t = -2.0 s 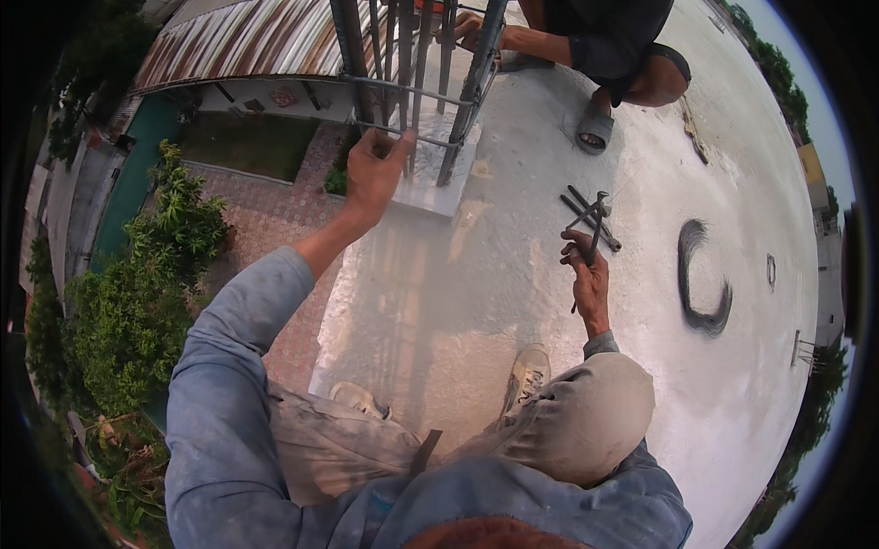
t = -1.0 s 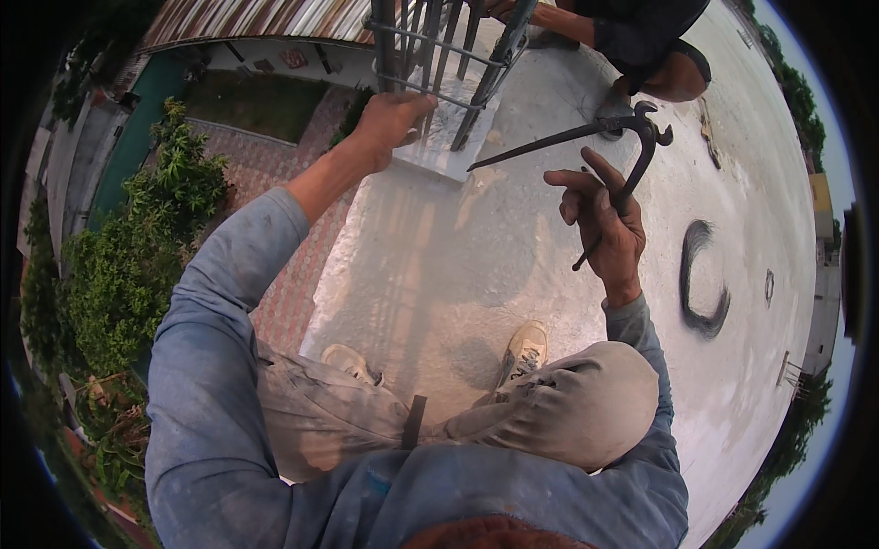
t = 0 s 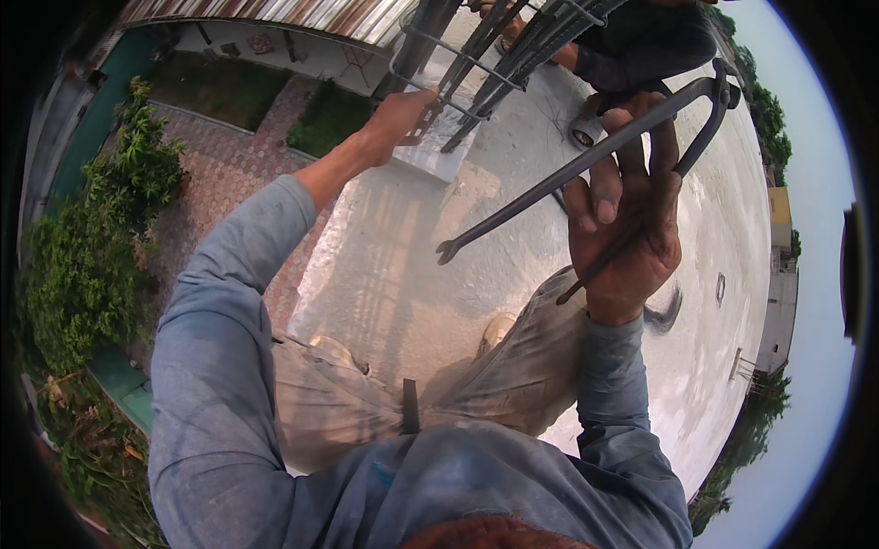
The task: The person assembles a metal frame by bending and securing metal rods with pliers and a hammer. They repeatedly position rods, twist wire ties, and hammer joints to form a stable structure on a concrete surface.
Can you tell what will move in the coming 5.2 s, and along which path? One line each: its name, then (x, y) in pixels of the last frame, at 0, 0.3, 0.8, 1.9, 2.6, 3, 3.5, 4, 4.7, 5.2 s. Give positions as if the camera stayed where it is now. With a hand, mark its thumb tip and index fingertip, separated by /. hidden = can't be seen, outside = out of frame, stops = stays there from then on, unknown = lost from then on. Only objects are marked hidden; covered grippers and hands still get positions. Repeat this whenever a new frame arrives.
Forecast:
long-handled steel pincers: (666, 144) (462, 167) (439, 153) (417, 176) (431, 180) (415, 174) (421, 169) (421, 170) (419, 148) (420, 155)
rebar bending bar with chrome handle: hidden hidden hidden (614, 146) (614, 146) (614, 146) (614, 146) (650, 143) (644, 219) (626, 207)
left hand: (436, 92)/(436, 110) (433, 94)/(436, 104) (429, 98)/(431, 105) (447, 131)/(441, 147) (452, 135)/(445, 148) (431, 128)/(419, 152) (416, 118)/(407, 140) (407, 116)/(401, 135) (419, 164)/(406, 158) (428, 170)/(412, 162)
right hand: (688, 183)/(651, 93) (450, 197)/(441, 188) (430, 172)/(433, 171) (399, 170)/(393, 178) (400, 201)/(401, 215) (664, 297)/(643, 280) (592, 182)/(618, 174) (577, 162)/(581, 164) (579, 235)/(585, 233) (583, 223)/(584, 219)

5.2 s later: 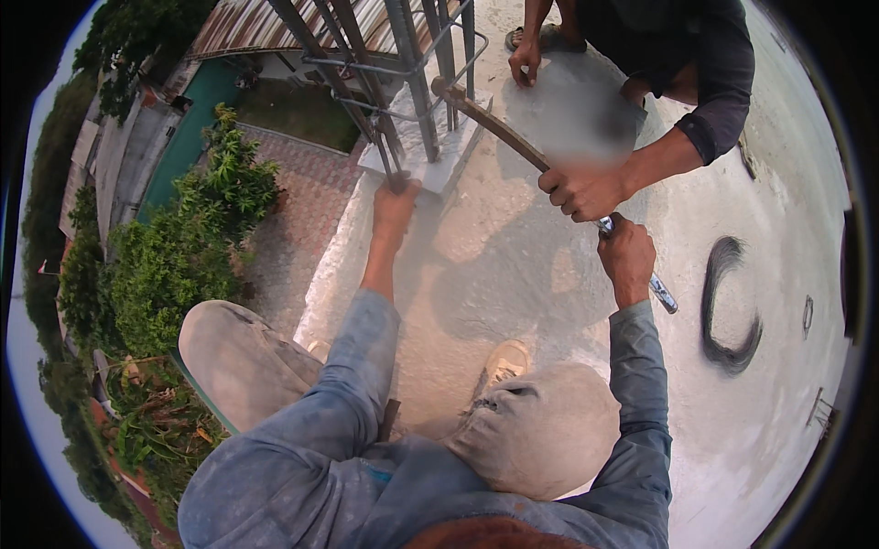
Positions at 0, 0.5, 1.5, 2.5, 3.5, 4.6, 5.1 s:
rebar bending bar with chrome handle: (566, 184) (581, 120) (571, 113) (556, 97) (565, 77) (584, 88) (582, 73)
left hand: (418, 182)/(409, 175) (416, 188)/(408, 183) (420, 186)/(414, 181) (314, 52)/(335, 53) (347, 54)/(362, 53) (340, 59)/(356, 59) (345, 59)/(364, 59)
right hand: (608, 230)/(611, 225) (627, 150)/(630, 149) (625, 144)/(624, 137) (628, 138)/(626, 132) (614, 132)/(615, 120) (607, 146)/(609, 138) (614, 134)/(611, 127)

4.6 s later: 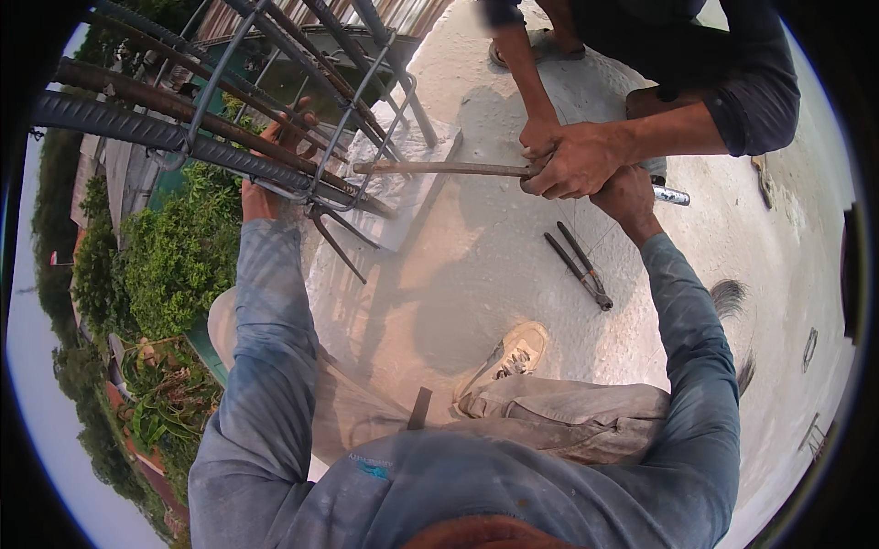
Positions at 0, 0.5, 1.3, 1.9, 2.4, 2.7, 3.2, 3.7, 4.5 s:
long-handled steel pincers: (334, 233) (334, 233) (334, 233) (334, 233) (334, 233) (334, 233) (334, 233) (334, 233) (356, 372)
rebar bending bar with chrome handle: (529, 172) (530, 175) (527, 175) (538, 180) (530, 199) (535, 189) (549, 181) (552, 162) (546, 163)
left hand: (280, 111)/(302, 102) (284, 112)/(306, 106) (286, 110)/(306, 98) (282, 112)/(307, 100) (282, 129)/(303, 125) (283, 123)/(305, 113) (293, 119)/(314, 109) (299, 214)/(318, 203) (393, 316)/(385, 310)
right hand: (591, 187)/(596, 176) (601, 175)/(598, 166) (599, 187)/(598, 177) (604, 187)/(605, 181) (604, 201)/(603, 192) (606, 197)/(605, 189) (628, 193)/(623, 188) (625, 180)/(623, 174) (618, 184)/(618, 178)

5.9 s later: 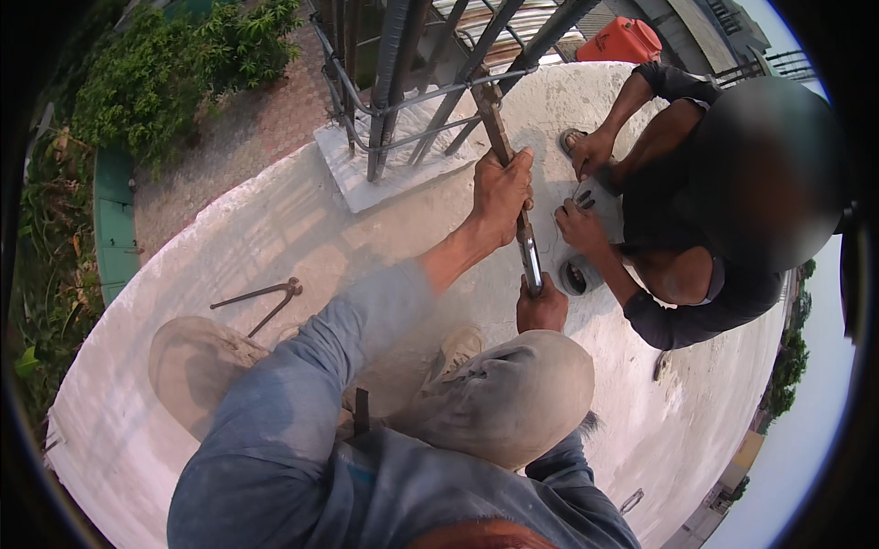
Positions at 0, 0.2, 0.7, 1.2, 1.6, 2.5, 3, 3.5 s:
rebar bending bar with chrome handle: (519, 213) (514, 223) (493, 247) (499, 235) (529, 228) (519, 235) (527, 223) (530, 212)
left hand: (532, 151)/(519, 167) (526, 165)/(515, 184) (499, 197)/(489, 218) (454, 173)/(484, 198) (467, 160)/(498, 183) (455, 162)/(486, 186) (459, 153)/(490, 179) (464, 147)/(492, 169)
right hand: (525, 282)/(532, 286) (521, 297)/(531, 302) (521, 325)/(531, 323) (554, 329)/(562, 316) (597, 309)/(606, 320) (590, 300)/(597, 314) (599, 283)/(601, 286) (608, 273)/(605, 261)

